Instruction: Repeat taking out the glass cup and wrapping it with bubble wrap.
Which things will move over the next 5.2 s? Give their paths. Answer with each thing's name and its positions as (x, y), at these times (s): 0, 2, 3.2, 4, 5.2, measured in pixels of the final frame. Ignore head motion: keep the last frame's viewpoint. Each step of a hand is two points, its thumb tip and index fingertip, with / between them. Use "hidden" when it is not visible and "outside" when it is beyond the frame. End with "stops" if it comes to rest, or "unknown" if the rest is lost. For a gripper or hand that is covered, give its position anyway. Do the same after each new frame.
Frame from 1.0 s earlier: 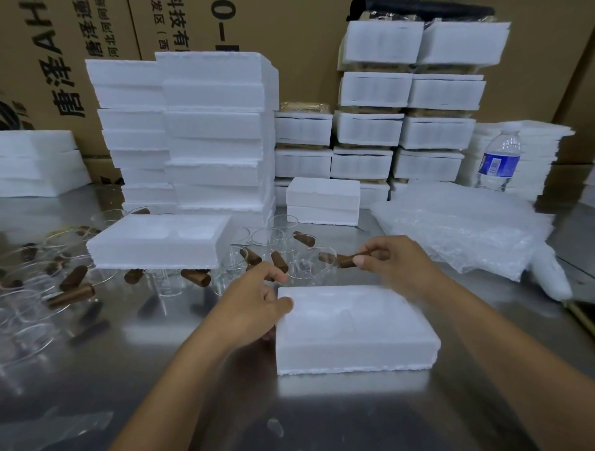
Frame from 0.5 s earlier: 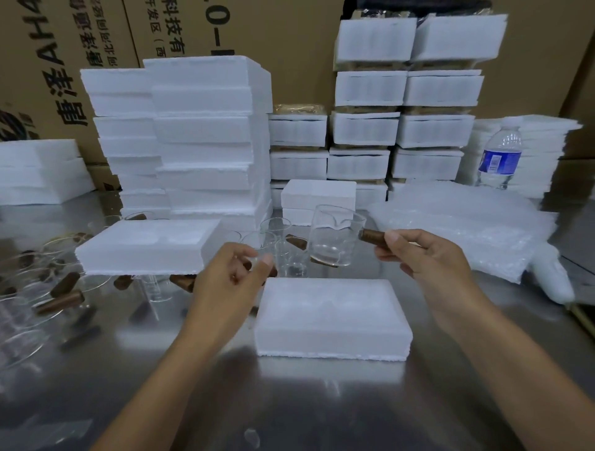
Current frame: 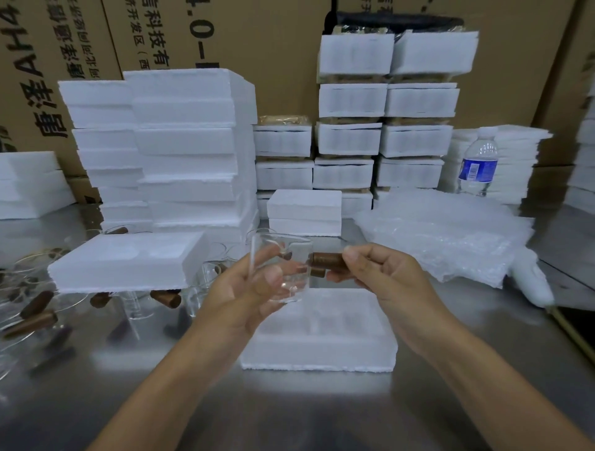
glass cup with wooden handle: (280, 266) (125, 203) (357, 236) (363, 225) (361, 226)
bubble wrap sheet: hidden (251, 299) (249, 284) (258, 304) (276, 277)
left hand: (281, 273)/(283, 245) (107, 236)/(179, 218) (290, 289)/(278, 274) (270, 292)/(265, 295) (229, 236)/(239, 245)
right hand: (349, 249)/(330, 255) (303, 330)/(309, 329) (384, 261)/(377, 252) (386, 252)/(380, 253) (395, 249)/(394, 234)

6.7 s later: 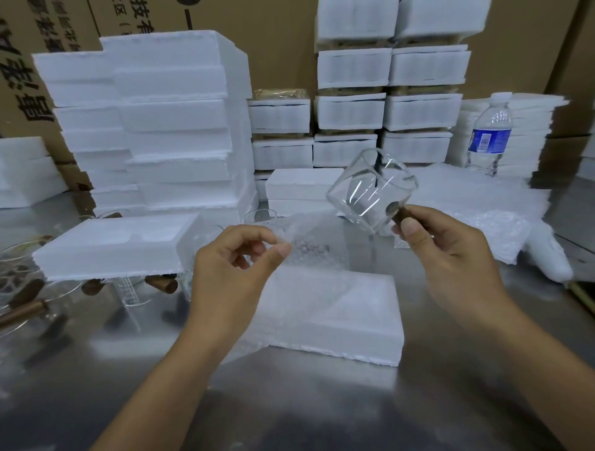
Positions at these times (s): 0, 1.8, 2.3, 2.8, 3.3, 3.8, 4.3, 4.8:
glass cup with wooden handle: (372, 191) (329, 224) (322, 238) (278, 233) (283, 231) (357, 277) (353, 267) (316, 256)
bubble wrap sheet: (293, 274) (379, 227) (387, 254) (348, 219) (352, 205) (403, 227) (393, 229) (339, 205)
left hand: (291, 247)/(283, 249) (311, 267)/(299, 220) (339, 268)/(314, 217) (277, 223)/(289, 213) (305, 243)/(290, 220) (335, 264)/(331, 244) (380, 288)/(347, 232) (344, 271)/(310, 243)

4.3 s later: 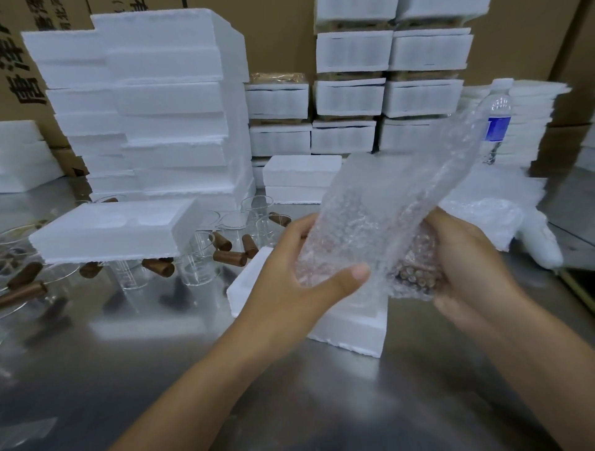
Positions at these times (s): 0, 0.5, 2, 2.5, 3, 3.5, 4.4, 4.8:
glass cup with wooden handle: (346, 251) (309, 240) (334, 276) (334, 271) (324, 270) (333, 273) (288, 245) (285, 264)
bubble wrap sheet: (386, 214) (333, 188) (350, 255) (338, 270) (334, 266) (338, 261) (295, 246) (291, 263)
left hand: (370, 270)/(340, 216) (337, 254)/(303, 226) (364, 300)/(346, 258) (362, 299)/(357, 220) (357, 277)/(323, 251) (361, 291)/(349, 245) (314, 253)/(290, 210) (265, 229)/(283, 225)
right hand: (408, 195)/(377, 206) (386, 220)/(372, 214) (372, 237)/(369, 179) (356, 254)/(355, 265) (350, 263)/(345, 243) (339, 266)/(357, 226) (346, 251)/(349, 247) (336, 265)/(340, 262)

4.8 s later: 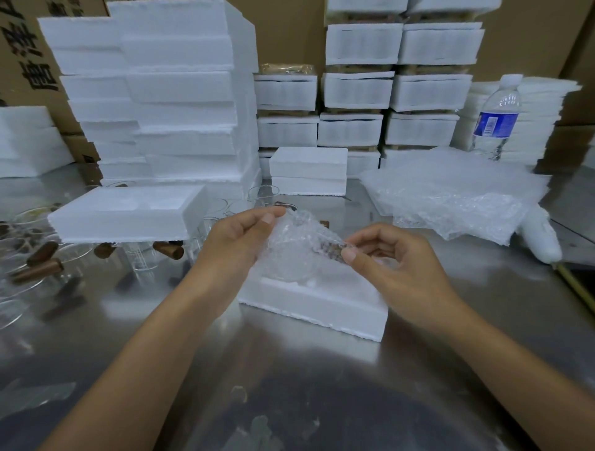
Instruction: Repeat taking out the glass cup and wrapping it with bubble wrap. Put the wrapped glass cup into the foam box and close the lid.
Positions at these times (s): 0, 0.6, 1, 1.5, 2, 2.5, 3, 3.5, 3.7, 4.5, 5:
glass cup with wooden handle: (291, 248) (296, 257) (287, 261) (287, 261) (287, 261) (287, 261) hidden hidden hidden hidden hidden
bubble wrap sheet: (297, 246) (301, 256) (293, 260) (293, 260) (293, 260) (293, 260) hidden hidden hidden hidden hidden
white foam box base: (316, 295) (316, 295) (316, 295) (316, 295) (316, 295) (316, 295) (316, 295) (316, 295) (316, 295) (316, 300) (334, 258)
white foam box lid: (128, 213) (128, 213) (128, 213) (123, 193) (187, 138) (326, 210) (320, 236) (329, 251) (329, 253) (326, 260) (341, 228)
left hand: (272, 215)/(290, 211) (277, 224)/(285, 235) (209, 216)/(184, 175) (200, 216)/(180, 185) (109, 166)/(131, 149) (236, 195)/(264, 192) (231, 212)/(248, 180) (251, 225)/(261, 214) (251, 231)/(265, 220) (264, 240)/(285, 252) (265, 211)/(256, 185)
right hand: (340, 251)/(344, 248) (342, 258)/(355, 250) (369, 231)/(369, 235) (371, 231)/(372, 236) (372, 228)/(373, 235) (412, 190)/(385, 198) (383, 214)/(363, 227) (375, 219)/(358, 236) (375, 226)/(360, 240) (363, 252)/(352, 264) (373, 227)/(366, 208)

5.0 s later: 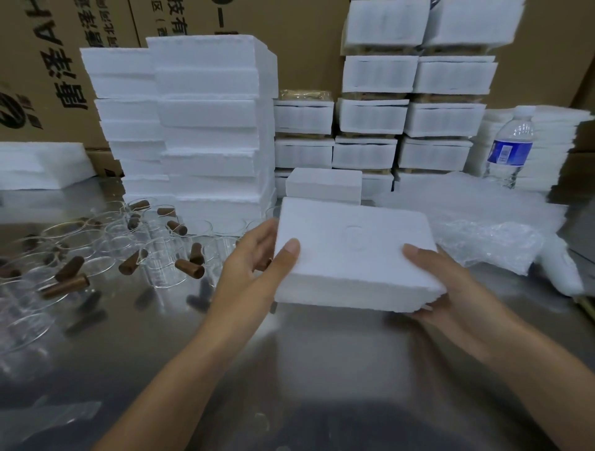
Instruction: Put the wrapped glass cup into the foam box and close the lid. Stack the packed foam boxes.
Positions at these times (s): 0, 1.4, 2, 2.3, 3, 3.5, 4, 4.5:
white foam box base: (353, 284) (321, 170) stops
white foam box lid: (356, 251) (321, 148) stops
white foam box base: (213, 83) (213, 83) hidden hidden hidden (364, 310) (349, 325) (360, 320)
white foam box lid: (211, 52) (211, 52) hidden hidden hidden (364, 261) (344, 274) (326, 275)

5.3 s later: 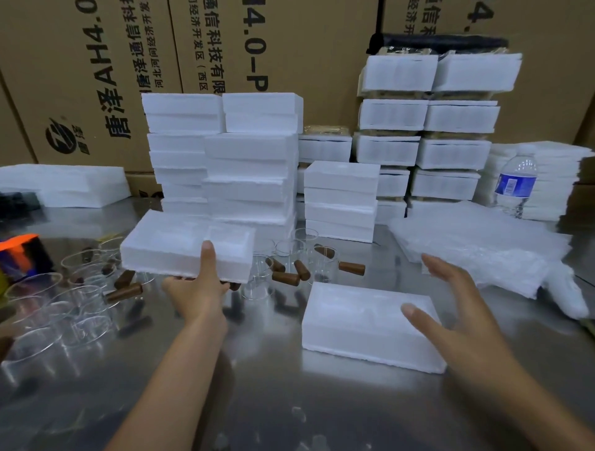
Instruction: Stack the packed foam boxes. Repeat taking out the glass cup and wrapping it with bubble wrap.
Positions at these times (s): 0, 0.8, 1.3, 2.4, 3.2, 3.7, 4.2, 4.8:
white foam box lid: (189, 245) (217, 233) (220, 241) (246, 248) stops
glass cup with wooden handle: (257, 278) (263, 279) (357, 234) (377, 263) (336, 253) (300, 255) (313, 254) (265, 231)
bubble wrap sheet: hidden hidden hidden hidden hidden (482, 240) (486, 241) (372, 265)
left hand: (206, 239)/(190, 258) (207, 242)/(224, 253) (217, 243)/(226, 256) (211, 240)/(193, 254) (359, 250)/(338, 238) (318, 246)/(312, 245) (340, 244)/(323, 243) (275, 217)/(286, 224)
right hand: (404, 306)/(419, 257) (284, 266)/(288, 273) (399, 238)/(387, 247) (424, 259)/(414, 264) (429, 254)/(418, 249) (485, 275)/(499, 245) (494, 257)/(495, 263) (413, 301)/(402, 307)

